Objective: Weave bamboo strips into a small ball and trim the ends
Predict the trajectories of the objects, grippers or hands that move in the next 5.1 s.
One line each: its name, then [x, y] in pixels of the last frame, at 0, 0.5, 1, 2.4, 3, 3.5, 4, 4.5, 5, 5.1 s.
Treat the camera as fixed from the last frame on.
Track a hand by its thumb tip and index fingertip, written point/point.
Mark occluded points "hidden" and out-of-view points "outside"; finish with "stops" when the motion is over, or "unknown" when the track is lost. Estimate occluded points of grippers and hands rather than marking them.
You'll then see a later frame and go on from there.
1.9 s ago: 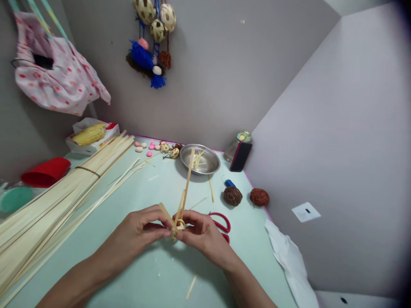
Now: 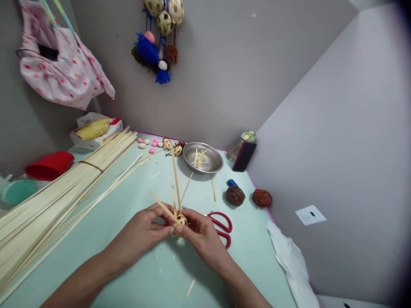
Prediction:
woven bamboo ball with loose strip ends: [180, 224] [181, 226] [181, 221] [181, 220] [182, 213] stops
left hand: [177, 226]/[176, 227] [177, 230]/[176, 232] [178, 223]/[177, 218] [175, 219]/[177, 222] [174, 210]/[174, 208] [175, 216]/[178, 216] [175, 217]/[178, 217] [178, 217]/[180, 215] [176, 214]/[178, 221] [176, 213]/[178, 222]
right hand: [174, 228]/[171, 217] [177, 234]/[171, 223] [176, 224]/[174, 217] [173, 227]/[178, 215] [189, 216]/[180, 206] [184, 220]/[181, 205] [178, 223]/[180, 209] stops

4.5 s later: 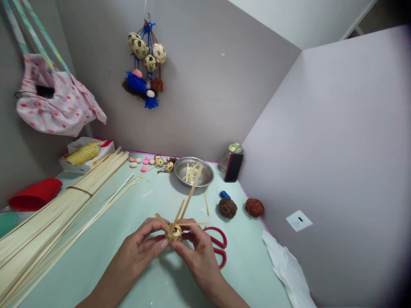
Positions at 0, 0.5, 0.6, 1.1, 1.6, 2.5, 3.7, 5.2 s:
woven bamboo ball with loose strip ends: [175, 233] [173, 235] [173, 235] [171, 235] [170, 235] [163, 233] [158, 235] [168, 235]
left hand: [167, 237]/[170, 234] [165, 233]/[168, 241] [165, 233]/[168, 242] [163, 229]/[164, 221] [168, 233]/[171, 225] [166, 234]/[161, 222] [167, 234]/[165, 227] [170, 239]/[167, 215]
right hand: [170, 242]/[172, 229] [169, 245]/[172, 229] [169, 245]/[171, 229] [170, 245]/[172, 226] [167, 246]/[168, 226] [174, 242]/[171, 234] [176, 237]/[173, 239] [178, 242]/[182, 251]

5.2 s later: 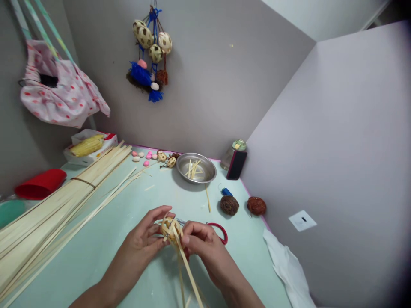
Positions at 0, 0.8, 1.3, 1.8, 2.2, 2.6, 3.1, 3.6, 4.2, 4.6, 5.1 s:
woven bamboo ball with loose strip ends: [170, 229] [170, 229] [172, 233] [171, 229] [169, 230] [179, 238] [183, 249] [168, 227] [174, 236] [172, 242] [173, 245]
left hand: [172, 233]/[169, 210] [174, 233]/[176, 216] [179, 238]/[181, 221] [175, 232]/[175, 216] [175, 234]/[175, 217] [180, 232]/[186, 223] [187, 245]/[182, 246] [168, 222]/[170, 215] [178, 237]/[177, 221] [174, 230]/[175, 229] [178, 241]/[174, 236]
right hand: [180, 237]/[184, 246] [176, 242]/[180, 242] [176, 244]/[181, 247] [176, 237]/[179, 242] [174, 235]/[179, 244] [184, 223]/[184, 230] [183, 229]/[185, 236] [188, 220]/[187, 223] [177, 235]/[179, 232] [179, 234]/[179, 238] [175, 235]/[178, 237]

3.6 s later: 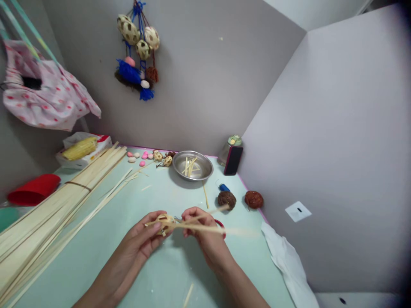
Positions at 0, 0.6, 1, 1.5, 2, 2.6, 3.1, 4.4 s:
woven bamboo ball with loose strip ends: [164, 225] [171, 234] [169, 239] [169, 242] [169, 239] [168, 230] [169, 233] [159, 222]
red-handled scissors: [218, 228] [218, 228] [218, 228] [218, 228] [218, 228] [218, 228] [218, 228] [198, 227]
left hand: [164, 220]/[167, 213] [174, 234]/[174, 218] [170, 228]/[171, 226] [174, 238]/[171, 234] [174, 241]/[171, 231] [172, 237]/[174, 218] [172, 237]/[178, 217] [162, 223]/[163, 210]
right hand: [184, 217]/[183, 220] [173, 233]/[176, 229] [175, 231]/[176, 235] [170, 232]/[175, 234] [172, 229]/[175, 233] [175, 229]/[175, 234] [172, 233]/[176, 229] [213, 236]/[202, 229]

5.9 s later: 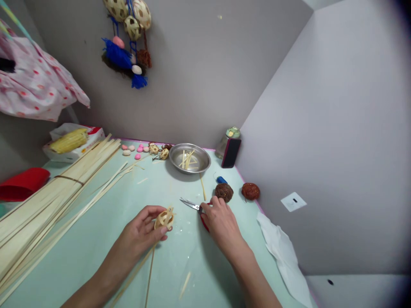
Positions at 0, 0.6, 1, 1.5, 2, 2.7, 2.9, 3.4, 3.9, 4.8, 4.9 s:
woven bamboo ball with loose strip ends: [165, 221] [170, 224] [167, 219] [170, 224] [170, 225] [177, 236] [167, 232] [175, 212] [174, 212] [163, 225] [163, 222]
left hand: [170, 221]/[167, 212] [172, 226]/[173, 211] [170, 224]/[168, 209] [172, 229]/[171, 216] [174, 229]/[172, 217] [177, 229]/[181, 227] [167, 220]/[173, 222] [155, 210]/[164, 214] [158, 213]/[163, 214] [165, 220]/[167, 213] [168, 223]/[168, 210]
right hand: [206, 211]/[200, 208] [177, 219]/[176, 225] [171, 227]/[175, 237] [174, 225]/[177, 234] [173, 221]/[179, 228] [180, 214]/[184, 221] [177, 220]/[176, 211] [179, 216]/[177, 204] [179, 213]/[176, 206] [172, 237]/[160, 222] [173, 233]/[168, 216]

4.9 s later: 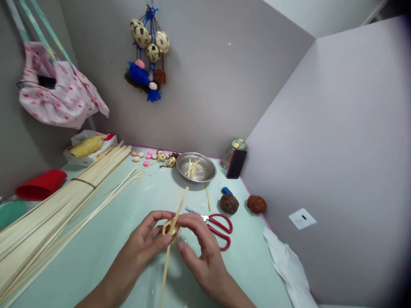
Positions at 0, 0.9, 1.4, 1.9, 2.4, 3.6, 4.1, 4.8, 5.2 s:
woven bamboo ball with loose strip ends: [170, 231] [181, 239] [172, 224] [172, 225] [171, 223] [182, 245] [190, 261] [179, 237] [175, 223]
left hand: [175, 232]/[175, 219] [179, 238]/[179, 219] [170, 222]/[168, 208] [169, 223]/[169, 204] [168, 222]/[167, 203] [184, 238]/[185, 224] [190, 256]/[194, 240] [176, 232]/[182, 218] [169, 225]/[177, 213]
right hand: [180, 243]/[176, 225] [196, 220]/[194, 227] [174, 259]/[180, 269] [175, 263]/[180, 271] [177, 252]/[180, 260] [185, 227]/[186, 234] [197, 216]/[198, 223] [197, 216]/[196, 216] [175, 245]/[178, 215]

